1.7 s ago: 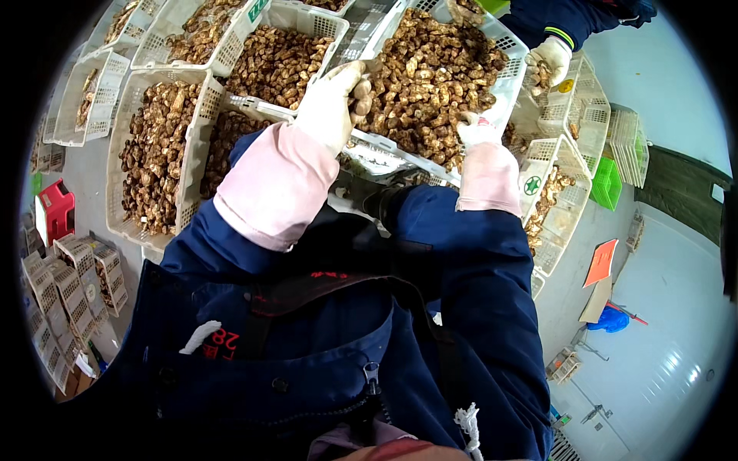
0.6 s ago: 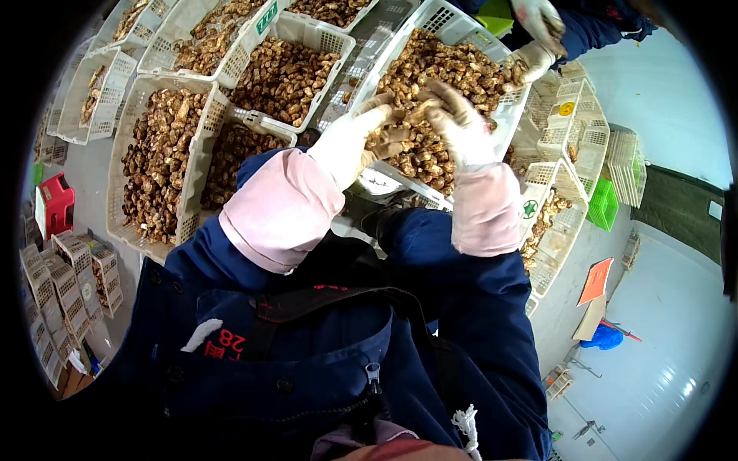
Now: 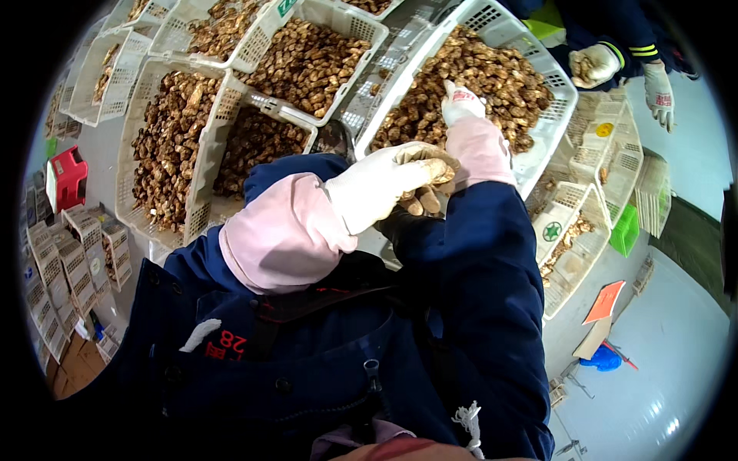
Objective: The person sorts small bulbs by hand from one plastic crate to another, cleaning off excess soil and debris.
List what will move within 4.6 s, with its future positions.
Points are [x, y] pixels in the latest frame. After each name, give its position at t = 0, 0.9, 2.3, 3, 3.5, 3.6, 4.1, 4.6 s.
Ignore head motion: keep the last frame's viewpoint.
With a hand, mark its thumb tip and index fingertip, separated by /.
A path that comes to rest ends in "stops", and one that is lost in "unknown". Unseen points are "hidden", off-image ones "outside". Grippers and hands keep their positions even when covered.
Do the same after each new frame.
handful of brown bulbs: [424, 188] [405, 147] [412, 130] [397, 110] [409, 119] [413, 124] [408, 127] [407, 141]
small tan bulb: hidden hidden hidden [473, 132] [454, 120] [450, 124] hidden hidden
left hand: [441, 168]/[454, 170] [402, 118]/[424, 119] [402, 101]/[432, 100] [369, 84]/[415, 73] [386, 88]/[438, 91] [397, 94]/[444, 94] [386, 94]/[421, 91] [384, 100]/[420, 104]
right hand: [447, 97]/[449, 86] [487, 100]/[471, 82] [450, 138]/[468, 100] [490, 138]/[456, 107] [447, 144]/[470, 111] [440, 146]/[477, 104] [429, 155]/[451, 108] [416, 164]/[426, 125]

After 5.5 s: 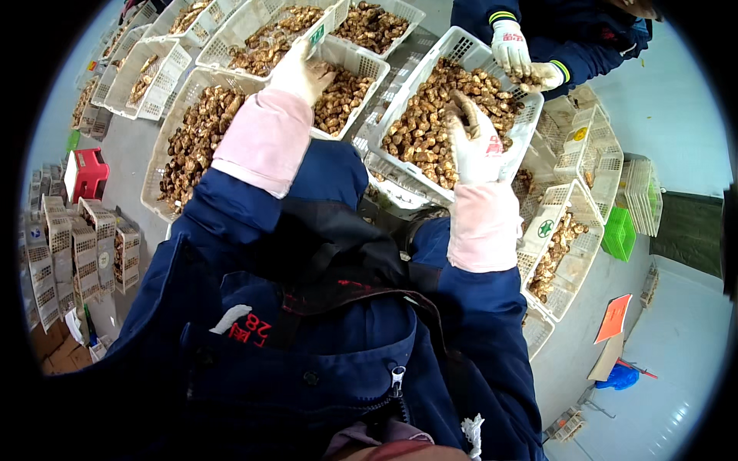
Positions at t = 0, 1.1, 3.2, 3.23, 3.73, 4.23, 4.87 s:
left hand: [304, 42]/[319, 43] [369, 58]/[386, 57] [388, 66]/[404, 64] stops
right hand: [453, 119]/[456, 95] [462, 158]/[463, 139] [405, 158]/[384, 146] [408, 157]/[389, 144] [396, 158]/[385, 153] [431, 145]/[431, 135] [414, 155]/[408, 149]

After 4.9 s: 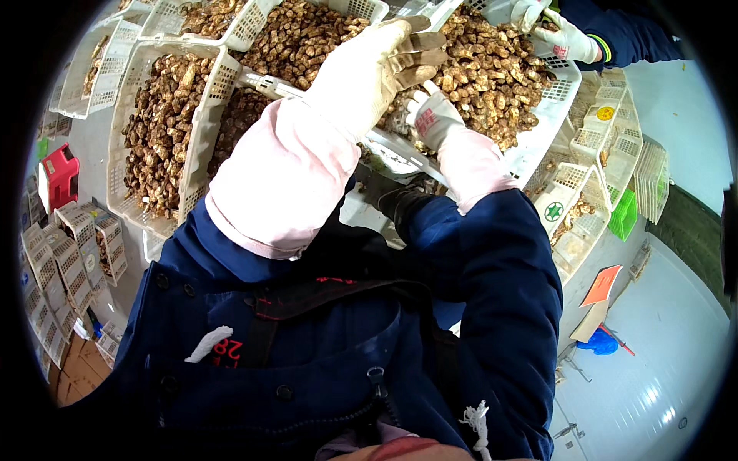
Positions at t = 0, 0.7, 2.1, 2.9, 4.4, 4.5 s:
left hand: [399, 27]/[425, 28] [401, 24]/[430, 24] [438, 39]/[449, 42] [431, 36]/[465, 46] [457, 57]/[478, 65] [443, 57]/[463, 63]
right hand: [419, 125]/[412, 115] [495, 118]/[502, 88] [494, 105]/[501, 93] [448, 83]/[475, 53] [547, 226]/[556, 210] [534, 201]/[540, 184]

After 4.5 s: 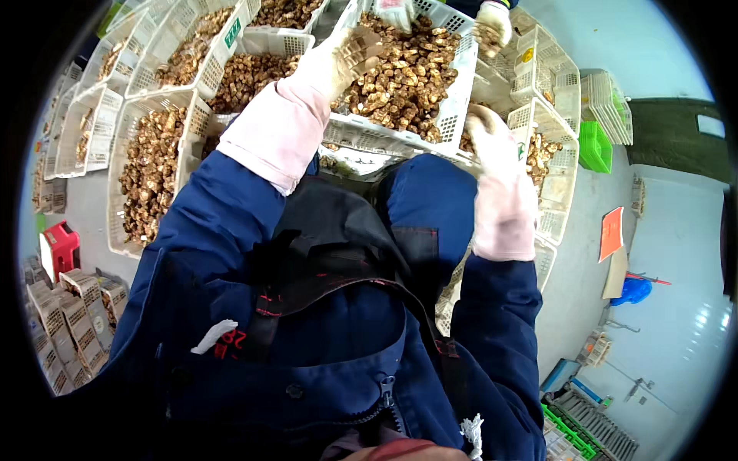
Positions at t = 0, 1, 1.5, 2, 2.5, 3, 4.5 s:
handful of brown bulbs: hidden hidden [370, 77] [371, 66] [377, 48] [362, 64] [376, 66]
left hand: [345, 33]/[364, 35] [361, 25]/[381, 24] [379, 47]/[390, 43] [377, 30]/[392, 33] [366, 23]/[380, 19] [365, 33]/[378, 38] [374, 37]/[389, 43]
right hand: [471, 119]/[473, 109] [429, 98]/[444, 91] [435, 120]/[436, 109] [418, 60]/[426, 57] [437, 123]/[440, 123] [435, 85]/[448, 80] [429, 73]/[432, 63]

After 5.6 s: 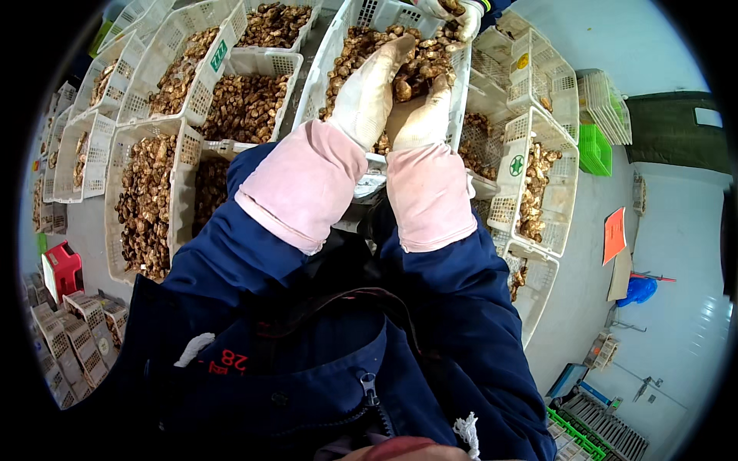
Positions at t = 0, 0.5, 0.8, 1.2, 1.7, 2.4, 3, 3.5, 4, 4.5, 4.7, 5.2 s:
handful of brown bulbs: [409, 83] [425, 81] [423, 84] [434, 82] [423, 96] [508, 191] hidden hidden hidden hidden hidden hidden
thick brown bulb: hidden hidden hidden hidden hidden [413, 59] [374, 54] [369, 47] hidden hidden hidden hidden
left hand: [383, 47]/[406, 41] [424, 68]/[425, 42] [421, 82]/[410, 51] [431, 90]/[439, 52] [401, 110]/[399, 89] [391, 68]/[409, 53] [392, 60]/[402, 57] [385, 52]/[396, 48] [370, 58]/[381, 64] [384, 65]/[386, 65] [367, 53]/[368, 52] [383, 53]/[382, 53]
right hand: [450, 74]/[428, 55] [454, 76]/[434, 53] [461, 72]/[449, 53] [448, 80]/[433, 59] [453, 75]/[441, 62] [517, 185]/[507, 174] [442, 142]/[446, 135] [435, 117]/[437, 116] [446, 100]/[438, 96] [433, 88]/[438, 82] [432, 122]/[442, 114] [420, 135]/[418, 113]

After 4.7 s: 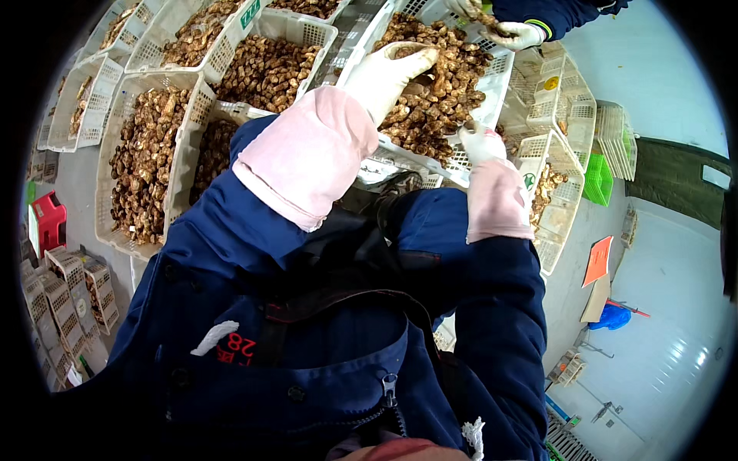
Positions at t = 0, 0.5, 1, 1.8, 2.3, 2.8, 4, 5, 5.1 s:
soil-covered bulb clump: hidden [445, 79] [444, 82] [447, 82] [460, 74] [406, 55] [208, 52] [214, 122] [221, 117]
left hand: [436, 54]/[432, 51] [452, 59]/[444, 55] [451, 59]/[441, 57] [437, 62]/[442, 60] [430, 62]/[430, 56] [426, 70]/[424, 57] [203, 48]/[222, 30] [213, 128]/[214, 115] [217, 117]/[219, 107]
right hand: [462, 129]/[472, 122] [446, 137]/[447, 115] [443, 140]/[448, 119] [474, 97]/[487, 82] [476, 92]/[460, 87] [418, 86]/[432, 67] [403, 94]/[408, 72] [422, 117]/[426, 95] [426, 119]/[430, 99]

